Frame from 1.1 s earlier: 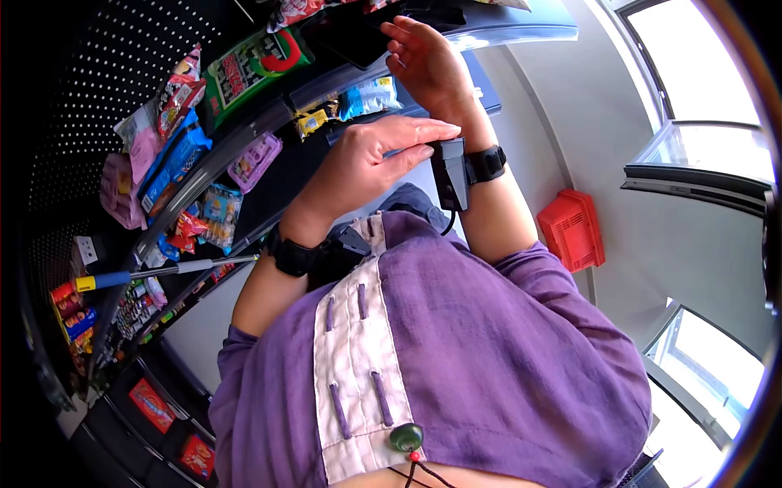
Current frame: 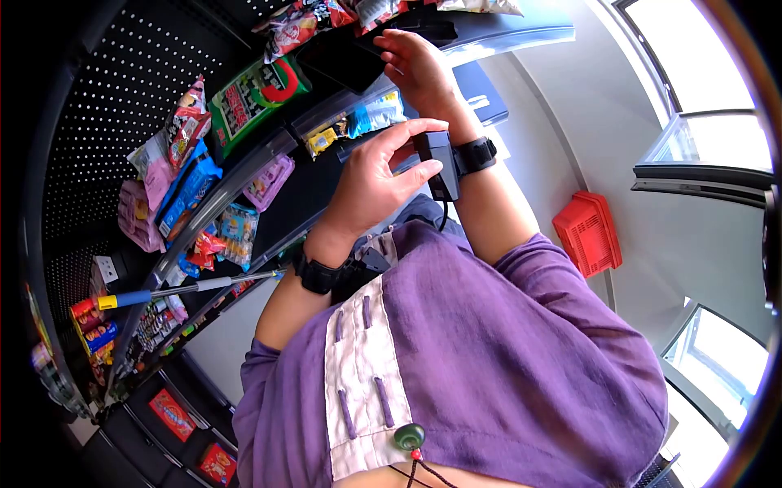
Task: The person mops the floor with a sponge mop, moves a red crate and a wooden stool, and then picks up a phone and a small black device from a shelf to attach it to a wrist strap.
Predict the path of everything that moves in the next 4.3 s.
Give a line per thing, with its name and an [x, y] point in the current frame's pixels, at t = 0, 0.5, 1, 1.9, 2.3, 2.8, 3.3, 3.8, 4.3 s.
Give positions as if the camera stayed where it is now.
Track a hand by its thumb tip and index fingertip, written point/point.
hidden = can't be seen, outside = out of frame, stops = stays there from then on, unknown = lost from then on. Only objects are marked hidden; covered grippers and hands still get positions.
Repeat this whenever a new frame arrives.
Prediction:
left hand: [439, 168]/[441, 131] [425, 143]/[434, 122] [419, 149]/[428, 125] [423, 160]/[433, 133] [422, 152]/[430, 132] [412, 139]/[414, 125] [406, 139]/[414, 129] [399, 141]/[407, 130] [434, 169]/[429, 123]
right hand: [397, 36]/[389, 32] [396, 36]/[387, 33] [391, 41]/[382, 32] [402, 24]/[389, 19] [388, 25]/[381, 25] [381, 27]/[374, 29] [383, 25]/[374, 27] [373, 16]/[366, 19] [392, 23]/[382, 23]

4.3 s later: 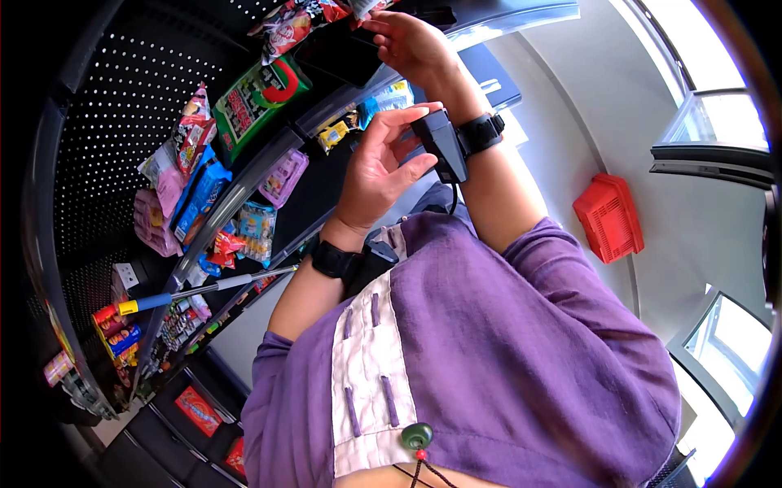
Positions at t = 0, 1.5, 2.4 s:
small black device: [441, 145] [444, 145] [449, 123]
left hand: [435, 159]/[426, 113] [456, 177]/[443, 108] [310, 159]/[286, 116]
right hand: [383, 13]/[373, 14] [399, 23]/[388, 26] [426, 25]/outside

